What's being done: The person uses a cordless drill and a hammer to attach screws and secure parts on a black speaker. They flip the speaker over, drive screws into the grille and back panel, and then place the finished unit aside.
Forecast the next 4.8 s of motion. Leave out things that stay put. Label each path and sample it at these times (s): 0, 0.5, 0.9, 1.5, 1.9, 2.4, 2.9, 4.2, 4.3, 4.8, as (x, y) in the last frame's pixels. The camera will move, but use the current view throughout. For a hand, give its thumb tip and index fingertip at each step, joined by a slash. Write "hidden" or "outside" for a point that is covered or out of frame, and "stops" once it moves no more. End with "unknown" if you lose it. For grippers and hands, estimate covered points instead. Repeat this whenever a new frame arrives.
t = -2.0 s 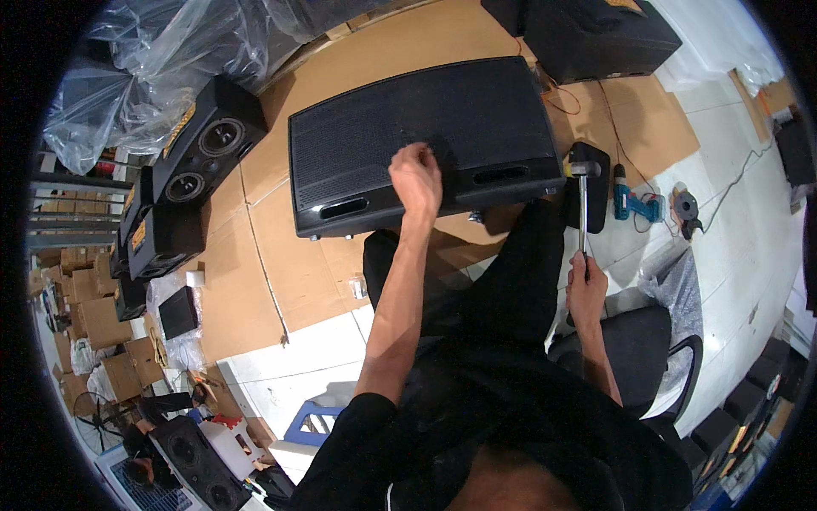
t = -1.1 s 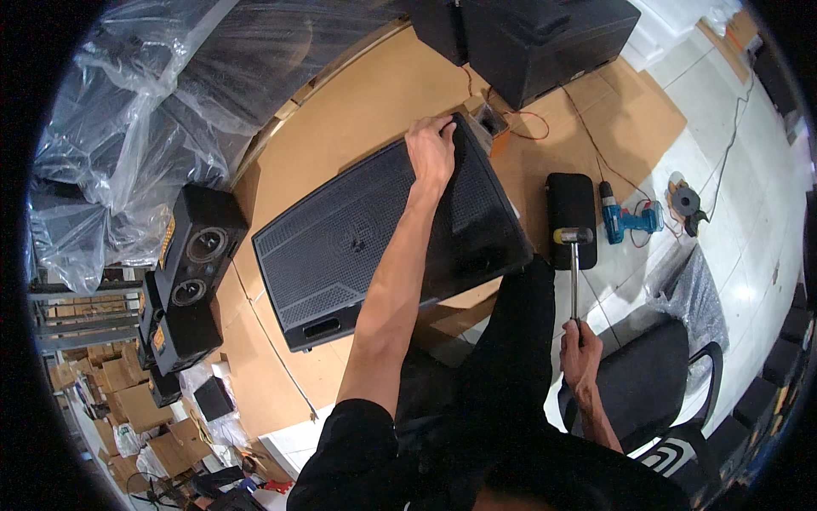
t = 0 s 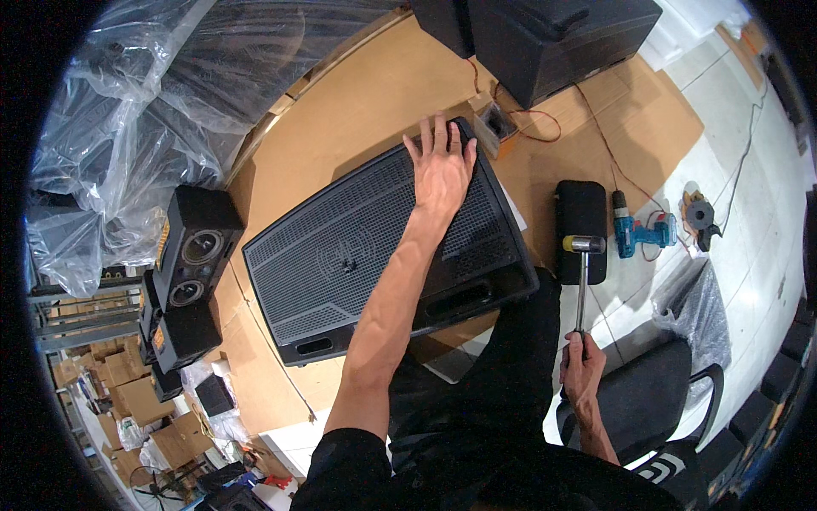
mallet with steel shaft and yellow tip: (582, 291) (585, 284) (588, 286) (602, 288) (603, 292) (605, 289) (603, 287) (600, 279) (595, 264) (513, 139)
left hand: (471, 143)/(452, 129) (466, 141)/(453, 125) (469, 141)/(453, 126) (466, 135)/(452, 122) (468, 137)/(455, 122) (464, 135)/(454, 122) (453, 124)/(442, 118) (466, 106)/(443, 104) (453, 103)/(432, 107) (427, 167)/(399, 148)
right hand: (575, 335)/(565, 342) (577, 326)/(564, 334) (578, 329)/(565, 338) (591, 331)/(576, 337) (593, 334)/(578, 339) (596, 331)/(579, 337) (593, 330)/(578, 337) (590, 319)/(576, 324) (587, 304)/(575, 309) (532, 179)/(545, 183)

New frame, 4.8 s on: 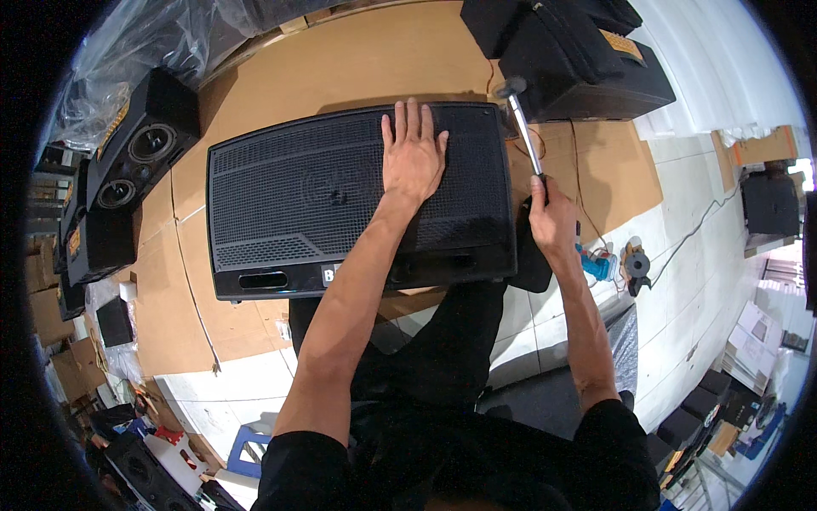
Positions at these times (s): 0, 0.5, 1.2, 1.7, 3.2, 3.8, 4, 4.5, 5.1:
mallet with steel shaft and yellow tip: (529, 141) (535, 143) (530, 138) (544, 279) (494, 279) (486, 265) (483, 261) (468, 254) (465, 252)
left hand: (443, 133)/(422, 105) (445, 133)/(424, 104) (446, 132)/(425, 104) (420, 186)/(419, 174) (221, 154)/(219, 154) (226, 147)/(226, 147) (227, 146)/(226, 148) (231, 142)/(227, 138) (231, 146)/(228, 139)
right hand: (534, 179)/(539, 186) (542, 177)/(545, 188) (536, 178)/(539, 190) (536, 310)/(518, 315) (492, 321)/(480, 328) (484, 312)/(472, 319) (482, 309)/(469, 319) (465, 305)/(453, 314) (461, 304)/(449, 314)

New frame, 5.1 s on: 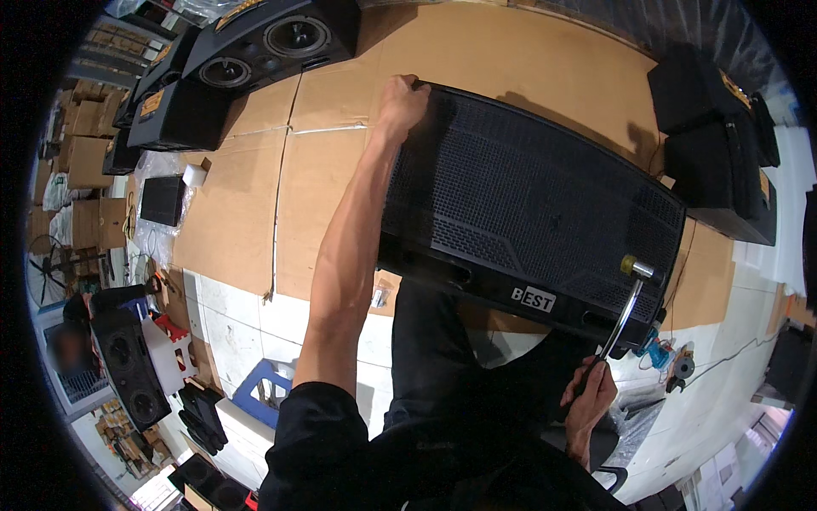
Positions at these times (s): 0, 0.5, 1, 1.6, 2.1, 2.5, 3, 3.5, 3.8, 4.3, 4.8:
mallet with steel shaft and yellow tip: (623, 321) (623, 319) (613, 308) (557, 214) (463, 122) (458, 119) (471, 96) (531, 148) (459, 114) (627, 289) (619, 390)
left hand: (427, 89)/(421, 79) (429, 86)/(425, 76) (436, 85)/(432, 74) (408, 109)/(411, 115) (400, 142)/(402, 169) (403, 140)/(405, 168) (401, 143)/(402, 169) (399, 139)/(401, 165) (404, 138)/(404, 163) (405, 141)/(395, 148) (554, 205)/(545, 193)
right hand: (602, 362)/(583, 364) (601, 361)/(581, 362) (590, 356)/(572, 354) (556, 271)/(548, 276) (493, 150)/(505, 167) (493, 147)/(508, 162) (496, 143)/(511, 158) (543, 187)/(547, 205) (491, 145)/(509, 160) (612, 325)/(599, 328) (601, 413)/(585, 410)

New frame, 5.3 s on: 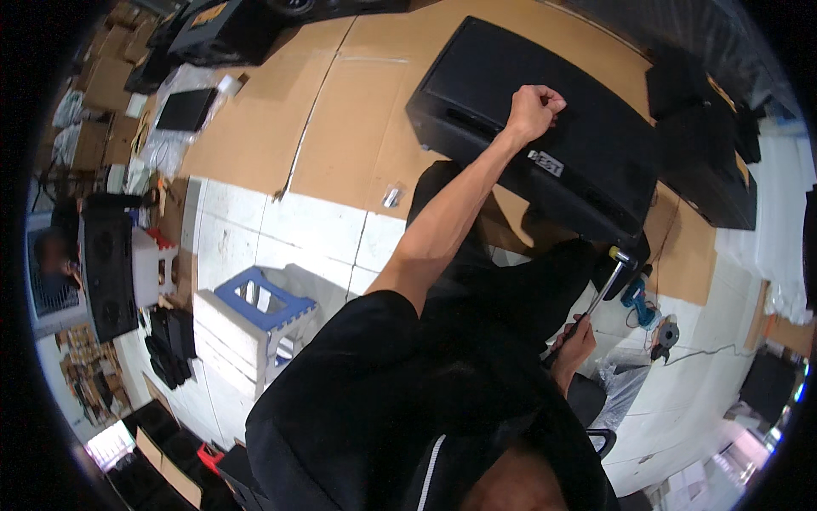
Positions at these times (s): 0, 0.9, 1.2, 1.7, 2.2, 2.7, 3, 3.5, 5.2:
black BEST speaker with grille and gold control panel: (539, 128) (539, 128) (539, 128) (539, 128) (539, 128) (539, 128) (539, 128) (539, 128) (521, 160)
mallet with steel shaft and yellow tip: (601, 294) (581, 314) (581, 341) (573, 318) (577, 302) (581, 288) (564, 305) stops
left hand: (558, 106)/(557, 107) (375, 194)/(375, 196) (359, 207)/(362, 206) (470, 105)/(461, 87) (477, 99)/(457, 75) (490, 97)/(461, 69) (479, 106)/(457, 78) (487, 120)/(465, 89) (467, 218)/(486, 215)
right hand: (588, 317)/(572, 319) (573, 344)/(565, 348) (569, 358)/(556, 367) (560, 335)/(559, 343) (553, 315)/(555, 318) (584, 291)/(583, 295) (631, 220)/(631, 219) (630, 149)/(625, 161) (567, 103)/(572, 104)

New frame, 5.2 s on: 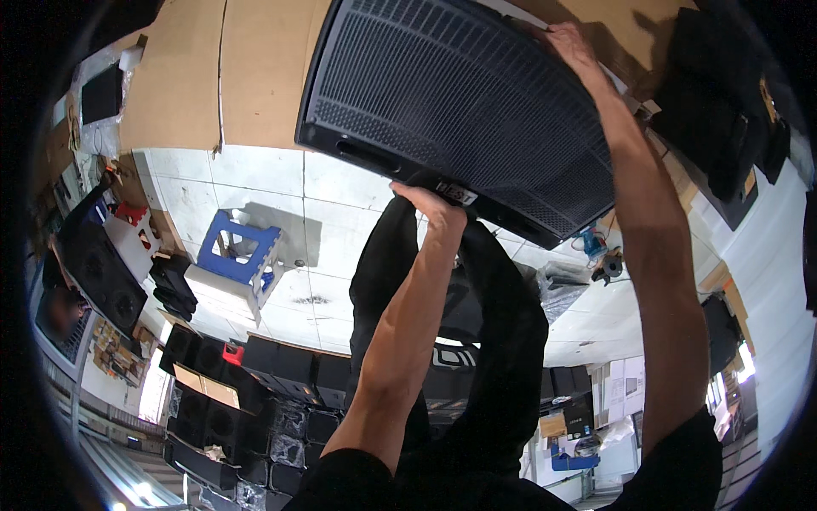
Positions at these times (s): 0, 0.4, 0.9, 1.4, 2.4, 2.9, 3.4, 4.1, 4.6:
black BEST speaker with grille and gold control panel: (466, 112) (495, 180) (539, 329) (566, 419) (642, 365) (657, 259) (656, 229) (657, 203) (666, 183)
left hand: (394, 183)/(422, 160) (390, 216)/(412, 201) (320, 249)/(352, 227) (112, 84)/(161, 67) (733, 172)/(738, 150) (705, 176)/(729, 134) (703, 173)/(728, 133) (710, 166)/(735, 133) (683, 252)/(698, 239)
right hand: (553, 36)/(563, 35) (512, 187)/(558, 171) (526, 447)/(530, 441) (541, 459)/(535, 459) (626, 411)/(617, 422) (667, 291)/(664, 298) (680, 250)/(675, 252) (669, 258)/(653, 255) (548, 176)/(579, 198)

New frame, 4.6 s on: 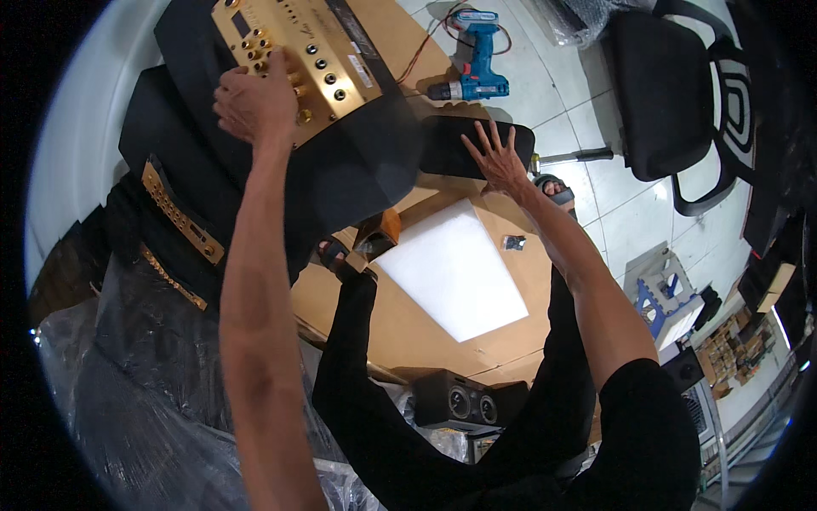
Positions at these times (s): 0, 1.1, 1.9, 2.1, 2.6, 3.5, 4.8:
black BEST speaker with grille and gold control panel: (306, 109) (305, 74) (300, 62) stops
teal cordless drill: (477, 66) (477, 66) (477, 66) (477, 66) (493, 67) (532, 104) (532, 104)
left hand: (282, 54)/(241, 76) (349, 395)/(341, 381) (398, 420)/(377, 405) (417, 400)/(380, 382) (386, 409)/(342, 396) (490, 447)/(462, 432) (693, 360)/(693, 349)
right hand: (490, 189)/(467, 134) (362, 208)/(279, 126) (612, 256)/(627, 228) (579, 200)/(584, 168) (469, 88)/(461, 77) (650, 247)/(654, 233) (668, 317)/(670, 299)

